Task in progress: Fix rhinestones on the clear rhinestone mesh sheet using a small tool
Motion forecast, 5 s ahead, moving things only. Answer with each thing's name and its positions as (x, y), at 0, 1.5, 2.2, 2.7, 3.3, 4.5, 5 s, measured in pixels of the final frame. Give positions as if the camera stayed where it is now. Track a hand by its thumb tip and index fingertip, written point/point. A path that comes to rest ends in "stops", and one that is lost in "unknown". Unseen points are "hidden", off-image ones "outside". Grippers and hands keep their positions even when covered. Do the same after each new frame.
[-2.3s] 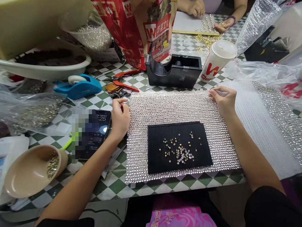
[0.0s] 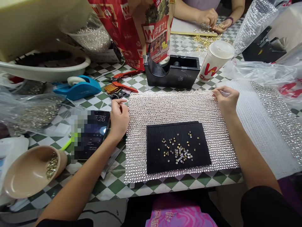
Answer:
small thin rhinestone tool: (224, 93) (225, 94) (228, 93) (227, 94) (229, 94) (229, 94) (232, 94)
right hand: (212, 91)/(213, 92) (213, 91)/(213, 92) (216, 91)/(216, 92) (215, 91)/(216, 92) (217, 90)/(217, 92) (218, 91)/(218, 92) (221, 92)/(221, 92)

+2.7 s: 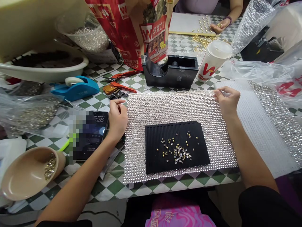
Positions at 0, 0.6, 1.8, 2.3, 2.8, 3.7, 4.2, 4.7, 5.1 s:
small thin rhinestone tool: (225, 93) (227, 94) (227, 94) (230, 94) (229, 94) (234, 94) stops
right hand: (214, 91)/(214, 92) (215, 90)/(216, 92) (216, 91)/(216, 92) (219, 92)/(219, 92) (218, 92)/(218, 92) (221, 90)/(222, 92) (219, 91)/(219, 92) (219, 90)/(219, 92) (222, 90)/(221, 92)

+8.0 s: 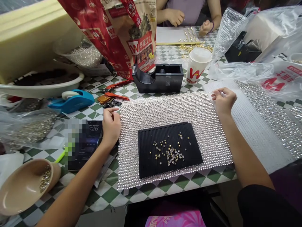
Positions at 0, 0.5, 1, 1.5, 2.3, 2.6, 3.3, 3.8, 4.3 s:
small thin rhinestone tool: (223, 94) (225, 94) (224, 94) (227, 94) stops
right hand: (214, 92)/(214, 93) (216, 92)/(215, 93) (216, 92)/(215, 93) (218, 92)/(217, 92) stops

